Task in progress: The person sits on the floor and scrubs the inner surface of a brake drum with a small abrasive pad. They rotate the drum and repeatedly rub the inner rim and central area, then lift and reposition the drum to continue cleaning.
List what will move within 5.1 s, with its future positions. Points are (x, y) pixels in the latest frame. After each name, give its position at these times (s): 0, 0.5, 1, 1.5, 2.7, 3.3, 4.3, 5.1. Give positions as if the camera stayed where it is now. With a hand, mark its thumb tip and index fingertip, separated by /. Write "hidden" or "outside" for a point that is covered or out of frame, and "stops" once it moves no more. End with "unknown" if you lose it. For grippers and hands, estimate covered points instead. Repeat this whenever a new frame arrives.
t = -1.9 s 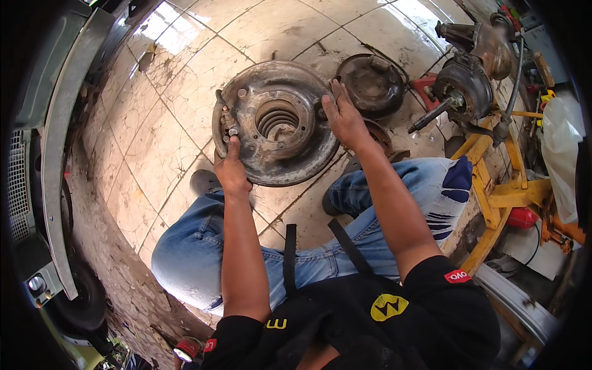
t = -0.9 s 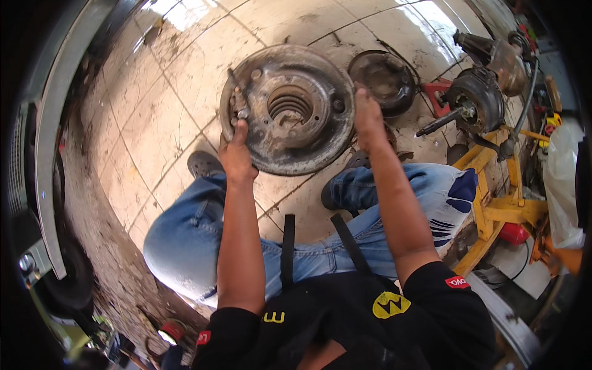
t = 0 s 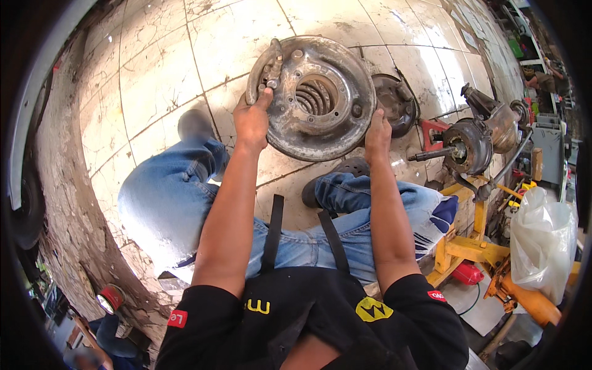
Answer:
small brown abrasive pad: (380, 111) (378, 102) (373, 93) (375, 98) (364, 85) (375, 96) (375, 104) (372, 99)
left hand: (271, 88)/(267, 86) (265, 89)/(260, 87) (260, 88)/(255, 87) (259, 89)/(257, 87) (258, 88)/(254, 87) (261, 89)/(258, 87) stops
right hand: (381, 109)/(370, 108) (382, 105)/(371, 98) (373, 104)/(369, 91) (375, 106)/(369, 95) (369, 104)/(367, 90) (375, 104)/(370, 95) (377, 106)/(368, 102) (376, 103)/(366, 103)

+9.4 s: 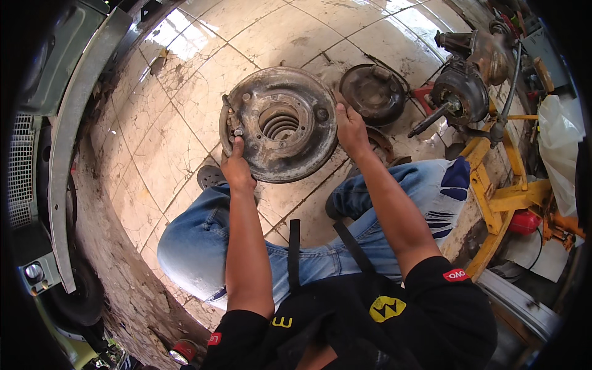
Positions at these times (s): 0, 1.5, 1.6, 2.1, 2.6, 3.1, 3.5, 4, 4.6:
small brown abrasive pad: (338, 96) (329, 105) (331, 111) (329, 114) (343, 103) (341, 106) (337, 96) (330, 92) (336, 87)
left hand: (239, 133)/(239, 134) (243, 133)/(241, 130) (244, 132)/(243, 129) (249, 128)/(249, 127) (246, 130)/(246, 128) (241, 133)/(241, 132) (236, 136)/(239, 137) (234, 138)/(237, 140) (240, 139)/(241, 141)
right hand: (340, 102)/(335, 101) (333, 123)/(331, 109) (333, 125)/(333, 108) (323, 136)/(335, 107) (336, 114)/(351, 98) (339, 113)/(346, 104) (332, 107)/(338, 96) (338, 95)/(332, 93) (337, 95)/(334, 93)

